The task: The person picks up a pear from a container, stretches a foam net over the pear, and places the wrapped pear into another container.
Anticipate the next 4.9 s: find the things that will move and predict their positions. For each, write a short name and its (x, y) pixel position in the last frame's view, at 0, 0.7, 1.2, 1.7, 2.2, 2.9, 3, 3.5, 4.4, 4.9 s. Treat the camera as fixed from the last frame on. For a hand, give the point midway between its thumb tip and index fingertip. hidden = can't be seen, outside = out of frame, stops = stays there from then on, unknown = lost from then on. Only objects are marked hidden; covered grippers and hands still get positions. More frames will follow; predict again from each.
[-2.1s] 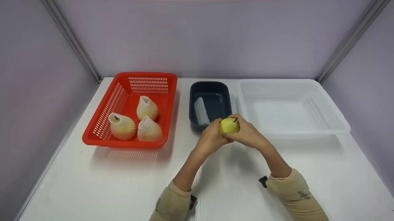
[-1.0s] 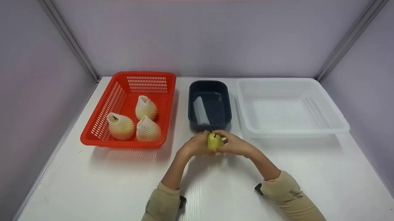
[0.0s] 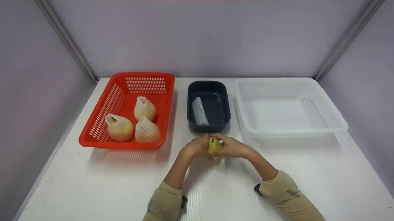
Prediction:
white foam net sleeve: (199, 111) (199, 111) (199, 111) (199, 111) (199, 111) (199, 111) (199, 111) (199, 110) (210, 99) (213, 100)
left hand: (209, 146) (210, 145) (205, 120) (189, 114) (190, 120) (192, 120) (192, 120) (192, 120) (191, 119) (189, 115)
right hand: (210, 146) (210, 143) (216, 130) (217, 122) (212, 114) (206, 113) (204, 114) (207, 115) (217, 108) (220, 111)

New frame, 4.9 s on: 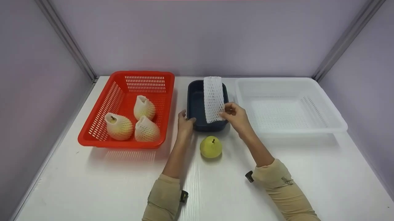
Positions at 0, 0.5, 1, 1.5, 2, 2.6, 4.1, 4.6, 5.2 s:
white foam net sleeve: (214, 99) (215, 101) (220, 103) (231, 102) (226, 112) (226, 106) (213, 142) stops
left hand: (188, 114) (195, 111) (209, 118) (210, 116) (207, 113) (208, 110) (202, 137) (199, 140) (196, 139)
right hand: (220, 110) (221, 113) (225, 114) (225, 113) (221, 119) (223, 116) (218, 137) stops

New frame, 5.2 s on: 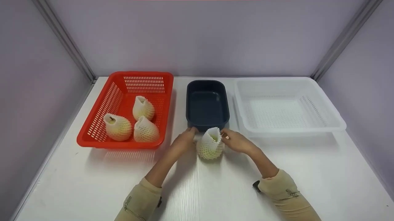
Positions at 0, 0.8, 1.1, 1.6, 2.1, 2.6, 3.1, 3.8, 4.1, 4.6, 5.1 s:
yellow-green pear: (210, 148) (211, 148) (211, 148) (210, 149) (210, 148) (211, 147) (211, 148) (211, 149) (214, 133) (222, 113) (221, 111)
white foam net sleeve: (211, 145) (212, 143) (212, 144) (210, 146) (210, 146) (211, 145) (211, 146) (211, 148) (214, 132) (222, 113) (221, 111)
left hand: (195, 139) (205, 145) (203, 147) (198, 149) (199, 150) (205, 146) (204, 148) (203, 150) (207, 137) (211, 117) (210, 113)
right hand: (220, 137) (215, 143) (216, 145) (216, 148) (214, 148) (213, 146) (214, 147) (214, 149) (218, 135) (228, 114) (235, 110)

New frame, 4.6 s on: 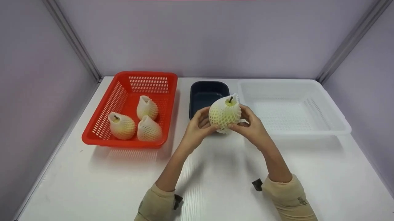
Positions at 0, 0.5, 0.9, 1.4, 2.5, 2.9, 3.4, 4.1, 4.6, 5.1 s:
yellow-green pear: (225, 114) (224, 111) (221, 110) (218, 112) (227, 123) (226, 122) (226, 120) (227, 125) (229, 124) (235, 118)
white foam net sleeve: (225, 114) (224, 111) (221, 110) (218, 112) (227, 123) (226, 123) (227, 120) (227, 125) (229, 124) (235, 118)
left hand: (214, 118) (213, 113) (208, 113) (207, 112) (220, 129) (218, 123) (217, 124) (224, 126) stops
right hand: (231, 115) (238, 111) (237, 114) (235, 117) (240, 117) (240, 119) (240, 117) (233, 123) (231, 126) (242, 116)

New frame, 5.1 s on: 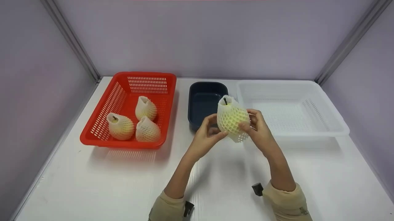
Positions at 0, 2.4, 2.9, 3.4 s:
yellow-green pear: (233, 118) (220, 120) (219, 121) hidden
white foam net sleeve: (233, 118) (219, 120) (218, 122) hidden
left hand: (223, 124) (209, 120) (209, 120) unknown

